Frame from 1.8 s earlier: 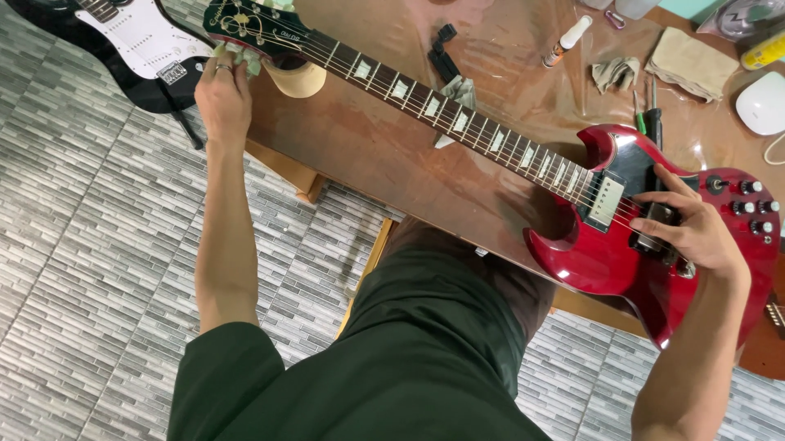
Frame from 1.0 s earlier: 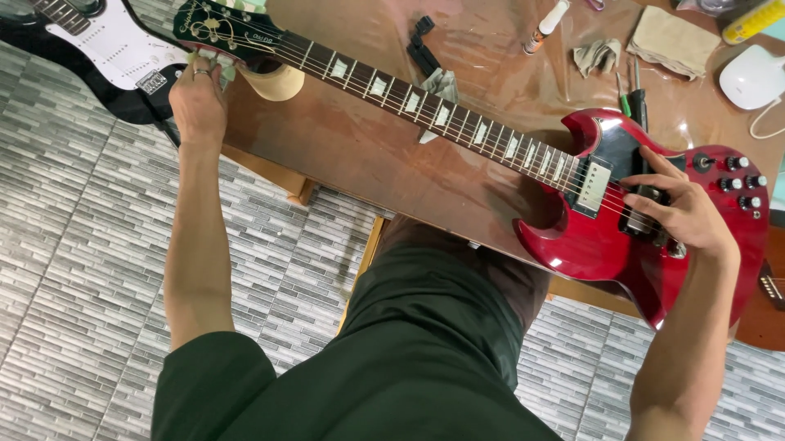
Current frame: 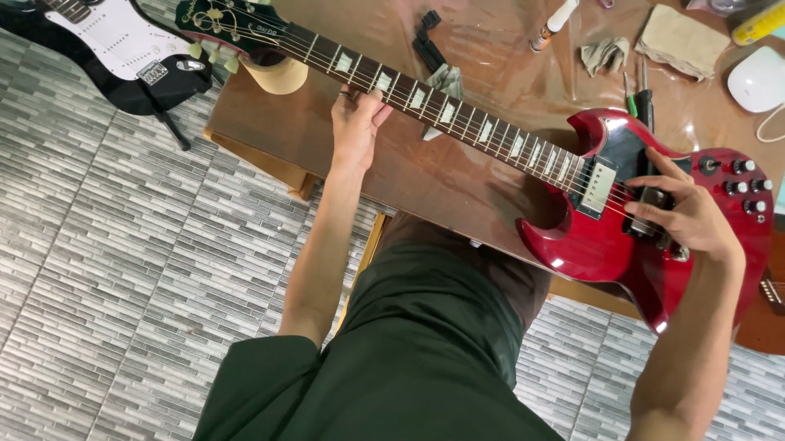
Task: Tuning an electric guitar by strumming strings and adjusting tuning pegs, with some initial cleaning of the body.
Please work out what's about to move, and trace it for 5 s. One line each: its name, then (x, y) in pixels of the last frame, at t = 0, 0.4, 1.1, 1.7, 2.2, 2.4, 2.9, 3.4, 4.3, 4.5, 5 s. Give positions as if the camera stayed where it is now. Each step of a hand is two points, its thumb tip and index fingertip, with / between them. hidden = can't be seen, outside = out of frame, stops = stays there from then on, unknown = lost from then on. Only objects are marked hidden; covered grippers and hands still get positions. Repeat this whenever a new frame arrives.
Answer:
left hand: (379, 89)/(363, 106) (379, 91)/(365, 101) (377, 92)/(355, 82) (378, 91)/(367, 85) (185, 67)/(214, 75) (194, 43)/(215, 71) (204, 47)/(214, 67) (202, 47)/(217, 62) (380, 92)/(364, 81) (380, 92)/(362, 88) (380, 92)/(359, 78)

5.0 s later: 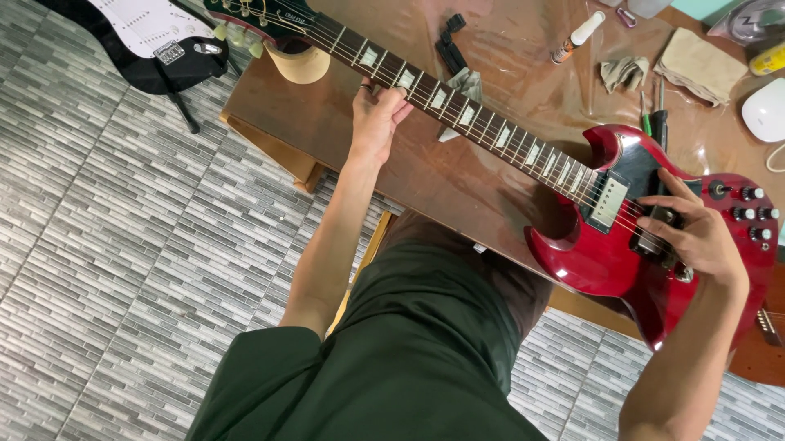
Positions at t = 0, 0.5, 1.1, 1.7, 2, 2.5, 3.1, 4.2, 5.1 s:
left hand: (403, 90)/(382, 75) (402, 91)/(370, 79) (404, 91)/(390, 83) (401, 91)/(379, 82) (239, 67)/(253, 75) (236, 37)/(244, 48) (405, 93)/(393, 97) (350, 89)/(358, 87) (236, 35)/(247, 46)

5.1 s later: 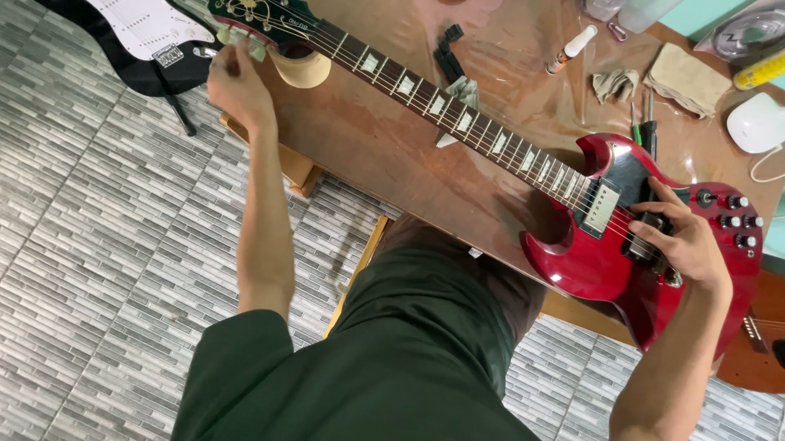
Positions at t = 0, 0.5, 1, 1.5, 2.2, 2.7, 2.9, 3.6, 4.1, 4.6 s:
left hand: (238, 38)/(248, 49) (408, 100)/(397, 110) (406, 98)/(397, 89) (242, 62)/(228, 34) (241, 43)/(236, 68) (222, 63)/(248, 82) (373, 111)/(374, 107) (404, 97)/(402, 103) (401, 99)/(382, 89) (385, 101)/(397, 104)
right hand: (632, 226)/(632, 210) (627, 239)/(631, 211) (627, 237)/(631, 209) (633, 224)/(630, 210) (636, 223)/(632, 208) (628, 229)/(630, 208) (626, 239)/(631, 210) stops

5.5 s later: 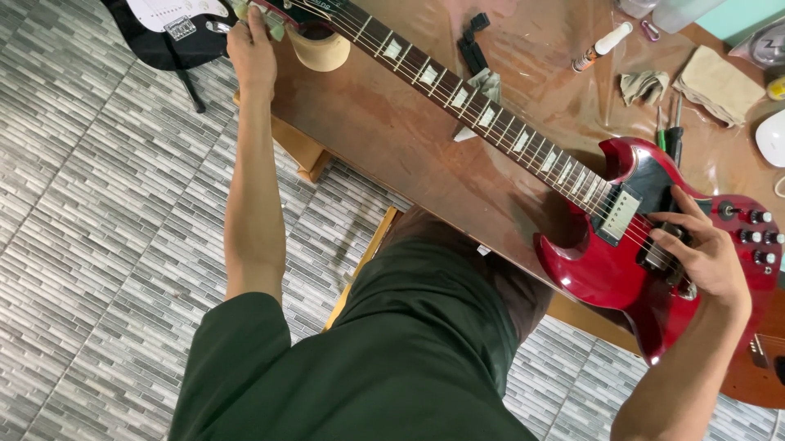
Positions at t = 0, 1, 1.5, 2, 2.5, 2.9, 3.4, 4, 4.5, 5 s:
left hand: (250, 11)/(255, 45) (427, 89)/(406, 90) (424, 93)/(412, 85) (425, 93)/(415, 85) (244, 30)/(258, 39) (250, 13)/(257, 43) (251, 12)/(260, 36) (232, 30)/(278, 51) (427, 93)/(404, 96) (427, 94)/(412, 88)
right hand: (654, 233)/(651, 219) (643, 253)/(650, 221) (645, 247)/(647, 220) (652, 236)/(648, 222) (644, 240)/(648, 221) (652, 233)/(651, 221) (653, 232)/(650, 220) (644, 238)/(649, 221) (640, 253)/(649, 224) (640, 251)/(648, 222)

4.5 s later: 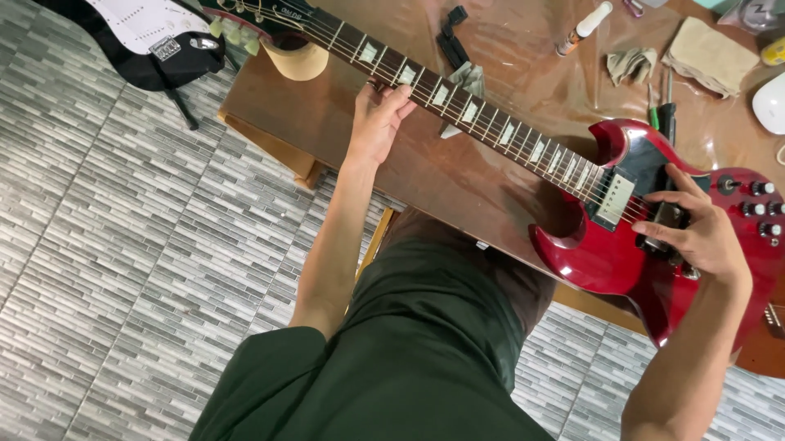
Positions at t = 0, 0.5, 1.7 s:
left hand: (408, 88)/(386, 93) (408, 89)/(393, 84) (407, 79)/(400, 79)

